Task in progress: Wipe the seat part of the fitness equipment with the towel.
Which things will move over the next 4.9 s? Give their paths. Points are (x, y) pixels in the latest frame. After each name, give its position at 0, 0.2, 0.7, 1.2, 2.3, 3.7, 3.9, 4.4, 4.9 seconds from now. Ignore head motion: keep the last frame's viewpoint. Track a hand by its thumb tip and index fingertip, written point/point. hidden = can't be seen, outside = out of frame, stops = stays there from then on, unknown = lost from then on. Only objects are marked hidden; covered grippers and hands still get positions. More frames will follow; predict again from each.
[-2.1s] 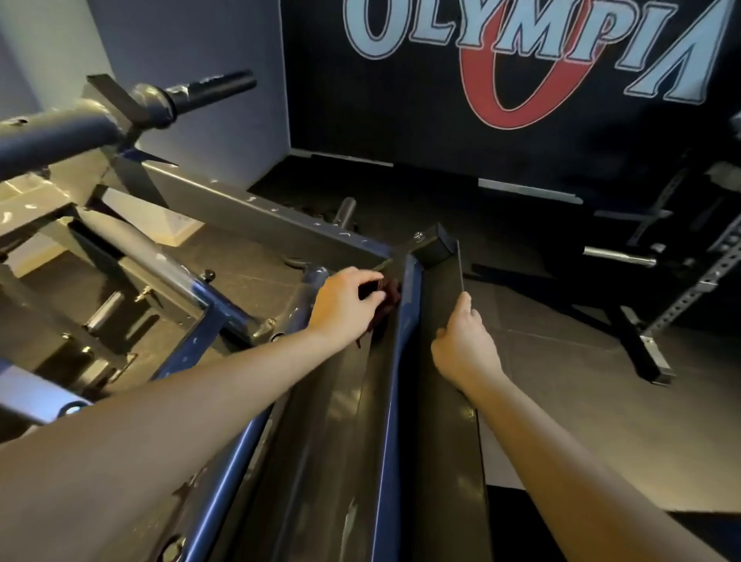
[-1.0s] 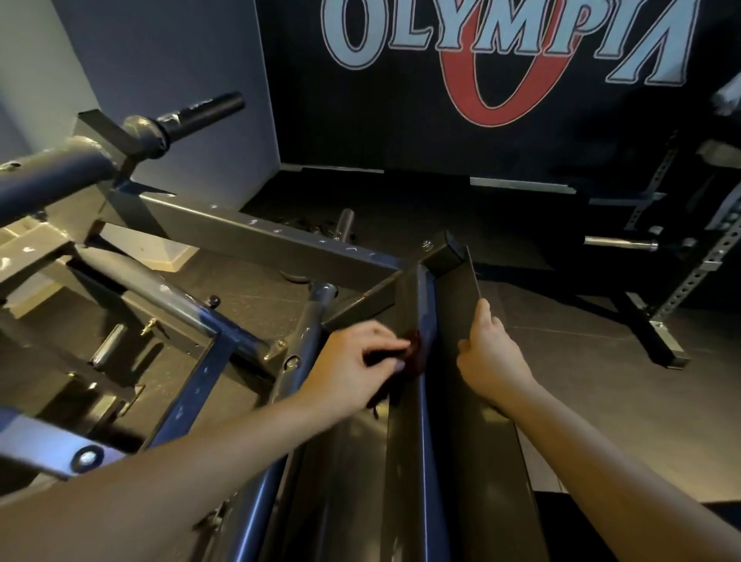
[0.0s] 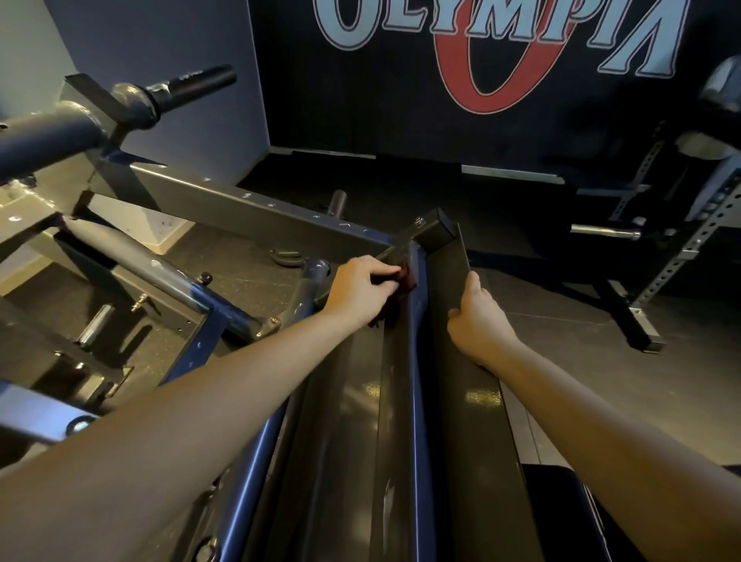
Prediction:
dark red towel: (396, 287) (390, 323) (381, 482) (373, 435) (375, 423) outside outside (222, 472) (229, 407)
left hand: (392, 283)/(397, 265) (390, 314)/(394, 295) (381, 468)/(391, 441) (383, 426)/(387, 410) (383, 413)/(387, 397) outside/(348, 556) (303, 538)/(309, 508) (207, 443)/(227, 411) (214, 363)/(227, 372)
right hand: (453, 311)/(474, 265) (455, 313)/(472, 267) (460, 402)/(494, 336) (460, 407)/(496, 338) (463, 415)/(496, 345) (458, 419)/(493, 350) (438, 417)/(441, 352) (243, 444)/(239, 406) (234, 387)/(244, 366)

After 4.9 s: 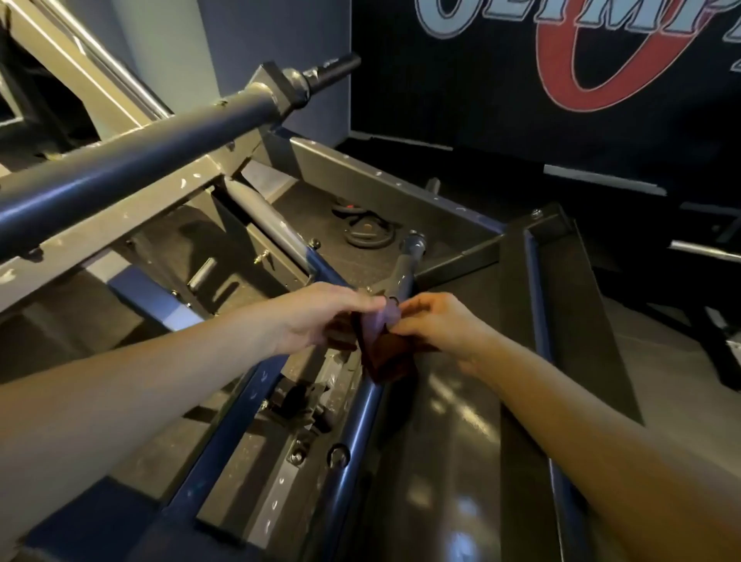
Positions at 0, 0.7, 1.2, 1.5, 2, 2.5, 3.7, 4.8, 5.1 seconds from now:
dark red towel: (383, 342) (369, 363) (383, 334) (368, 372) (392, 343) (383, 364) (384, 319) (406, 290) (405, 260)
left hand: (382, 304)/(382, 314) (354, 354)/(350, 344) (391, 335)/(382, 327) (366, 377)/(363, 373) (399, 327)/(381, 310) (385, 362)/(372, 325) (385, 310)/(379, 319) (408, 283)/(387, 284) (405, 252)/(392, 267)
right hand: (388, 327)/(391, 314) (401, 341)/(394, 333) (400, 327)/(392, 328) (395, 312)/(400, 323) (400, 307)/(401, 319) (398, 313)/(400, 325) (398, 311)/(402, 322) (390, 337)/(398, 321) (391, 339)/(390, 330)

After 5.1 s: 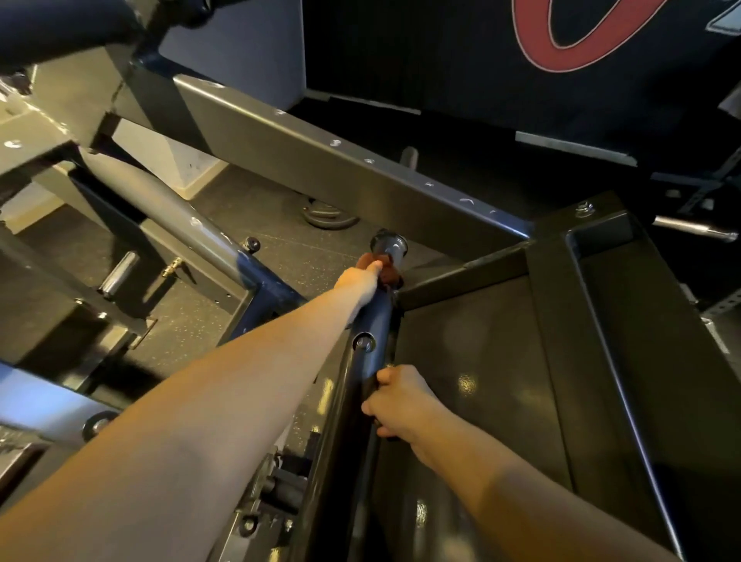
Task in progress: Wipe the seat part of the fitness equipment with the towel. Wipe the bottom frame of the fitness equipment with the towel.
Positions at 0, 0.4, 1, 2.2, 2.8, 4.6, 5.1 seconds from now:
dark red towel: (380, 269) (371, 306) (334, 392) outside outside hidden hidden
left hand: (381, 259)/(362, 277) (372, 295)/(342, 304) (346, 388)/(325, 376) outside outside unknown
right hand: (366, 404)/(364, 383) (370, 402)/(380, 370) (369, 396)/(368, 380) (367, 401)/(366, 382) (342, 422)/(361, 393) (335, 552)/(325, 419) (333, 553)/(324, 417)

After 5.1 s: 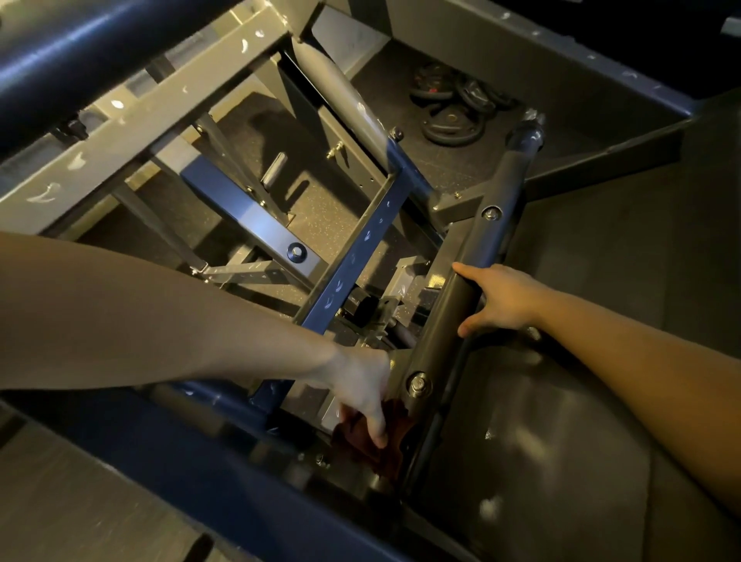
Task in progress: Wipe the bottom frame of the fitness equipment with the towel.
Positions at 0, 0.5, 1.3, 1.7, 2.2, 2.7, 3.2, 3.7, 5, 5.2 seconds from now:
dark red towel: hidden (362, 367) (408, 415) (412, 397) (393, 412) (399, 396) (414, 358) (423, 527) outside outside
right hand: (456, 333)/(455, 258) (458, 299)/(449, 277) (414, 410)/(368, 377) (387, 390)/(373, 370) (387, 403)/(367, 389) (393, 393)/(392, 386) (405, 357)/(404, 347) (400, 531)/(368, 479) outside/(351, 548) outside

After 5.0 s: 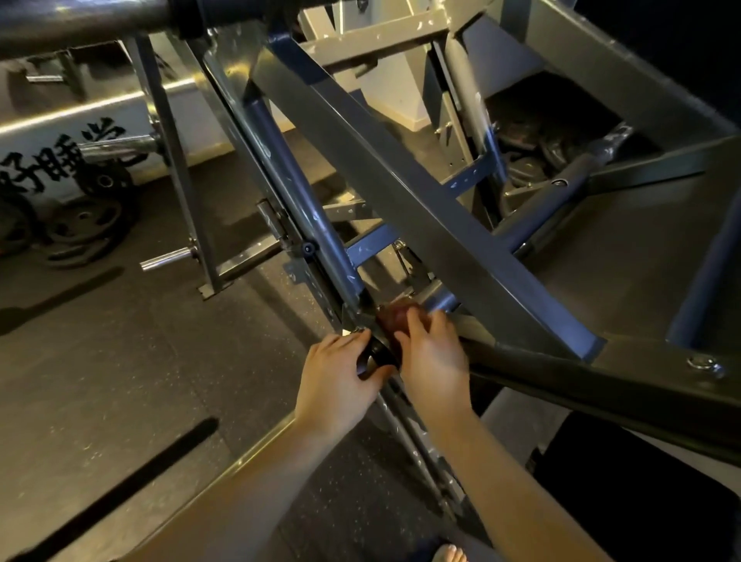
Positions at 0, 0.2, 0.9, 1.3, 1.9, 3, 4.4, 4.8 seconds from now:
dark red towel: (399, 320) (411, 342) (414, 355) (414, 353) (410, 375) outside outside outside
left hand: (393, 360)/(379, 341) (390, 361)/(375, 339) (392, 363)/(379, 340) (388, 363)/(374, 333) (383, 363)/(370, 328) outside (390, 528)/(406, 538) (442, 543)/(436, 548)
right hand: (401, 335)/(410, 319) (413, 356)/(419, 340) (416, 365)/(412, 352) (420, 355)/(414, 343) (411, 374)/(405, 367) outside/(473, 541) outside/(425, 551) (456, 552)/(461, 549)

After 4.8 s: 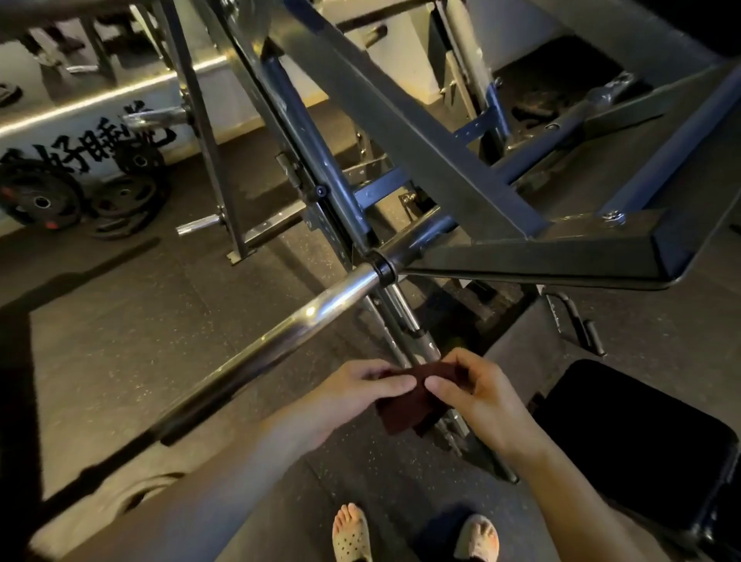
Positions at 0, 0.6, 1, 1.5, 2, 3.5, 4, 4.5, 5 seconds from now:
dark red towel: (413, 396) (412, 372) (385, 341) (358, 324) (343, 286) (343, 271) (345, 277) stops
left hand: (415, 370)/(414, 382) (401, 367)/(404, 364) (376, 344)/(373, 331) (355, 315)/(357, 310) (332, 278)/(333, 272) (340, 264)/(340, 256) (344, 270)/(344, 264) stops
right hand: (427, 376)/(431, 377) (424, 364)/(422, 361) (392, 335)/(393, 330) (372, 314)/(359, 315) (362, 292)/(358, 271) (362, 283)/(359, 272) stops

